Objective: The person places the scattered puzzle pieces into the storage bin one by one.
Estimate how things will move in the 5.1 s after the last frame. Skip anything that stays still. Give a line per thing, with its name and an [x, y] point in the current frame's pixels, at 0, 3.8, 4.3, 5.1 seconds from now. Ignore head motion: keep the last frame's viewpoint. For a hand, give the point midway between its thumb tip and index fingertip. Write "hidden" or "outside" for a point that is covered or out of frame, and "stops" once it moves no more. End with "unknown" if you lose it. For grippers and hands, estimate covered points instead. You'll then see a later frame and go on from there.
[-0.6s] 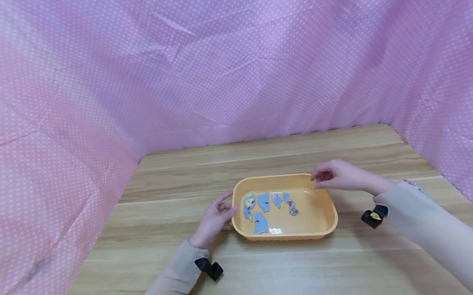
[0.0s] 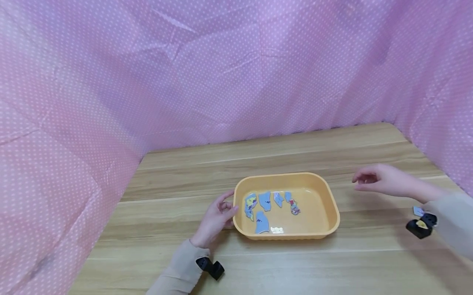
plain light blue puzzle piece: [420, 212] hidden hidden [375, 213]

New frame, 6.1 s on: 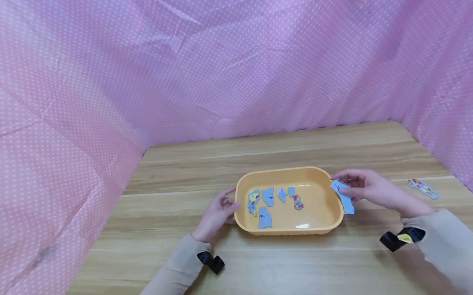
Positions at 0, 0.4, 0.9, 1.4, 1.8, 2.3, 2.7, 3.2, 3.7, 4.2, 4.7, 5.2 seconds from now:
plain light blue puzzle piece: [344, 197] [347, 192] [326, 176] [289, 173] [277, 182] [278, 191] [280, 204] [282, 208] [283, 216] stops
right hand: [337, 187] [341, 183] [321, 165] [286, 166] [274, 175] [273, 185] [272, 199] [276, 203] [278, 211] stops

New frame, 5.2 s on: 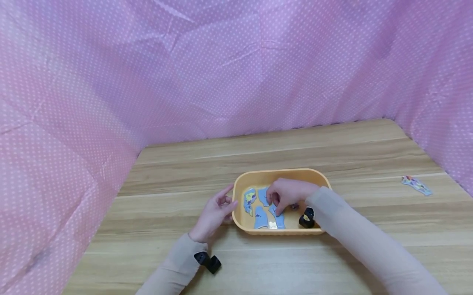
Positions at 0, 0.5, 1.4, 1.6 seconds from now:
right hand: [272, 213] [268, 210] [263, 186] [268, 177]

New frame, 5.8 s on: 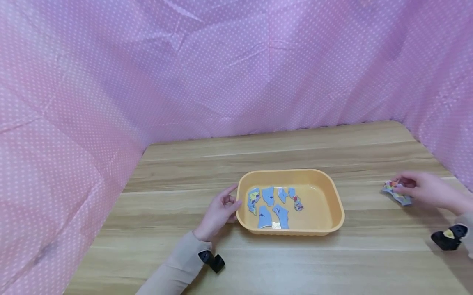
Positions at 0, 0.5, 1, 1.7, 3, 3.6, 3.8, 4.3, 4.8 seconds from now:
colorful cartoon puzzle piece: [397, 192] [375, 192] [362, 188] [335, 173] [290, 197] [303, 218] [303, 219] [305, 219] [312, 218]
right hand: [394, 188] [373, 186] [362, 180] [339, 167] [287, 192] [297, 214] [298, 215] [301, 216] [311, 214]

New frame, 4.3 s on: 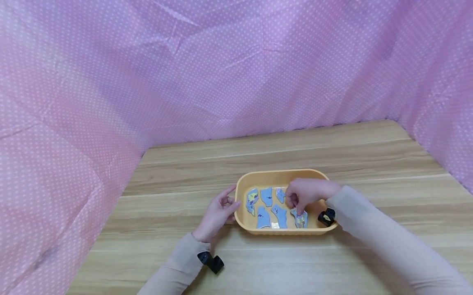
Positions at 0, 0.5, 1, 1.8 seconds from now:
colorful cartoon puzzle piece: [300, 217] [307, 217] [314, 218] [314, 217]
right hand: [296, 214] [306, 212] stops

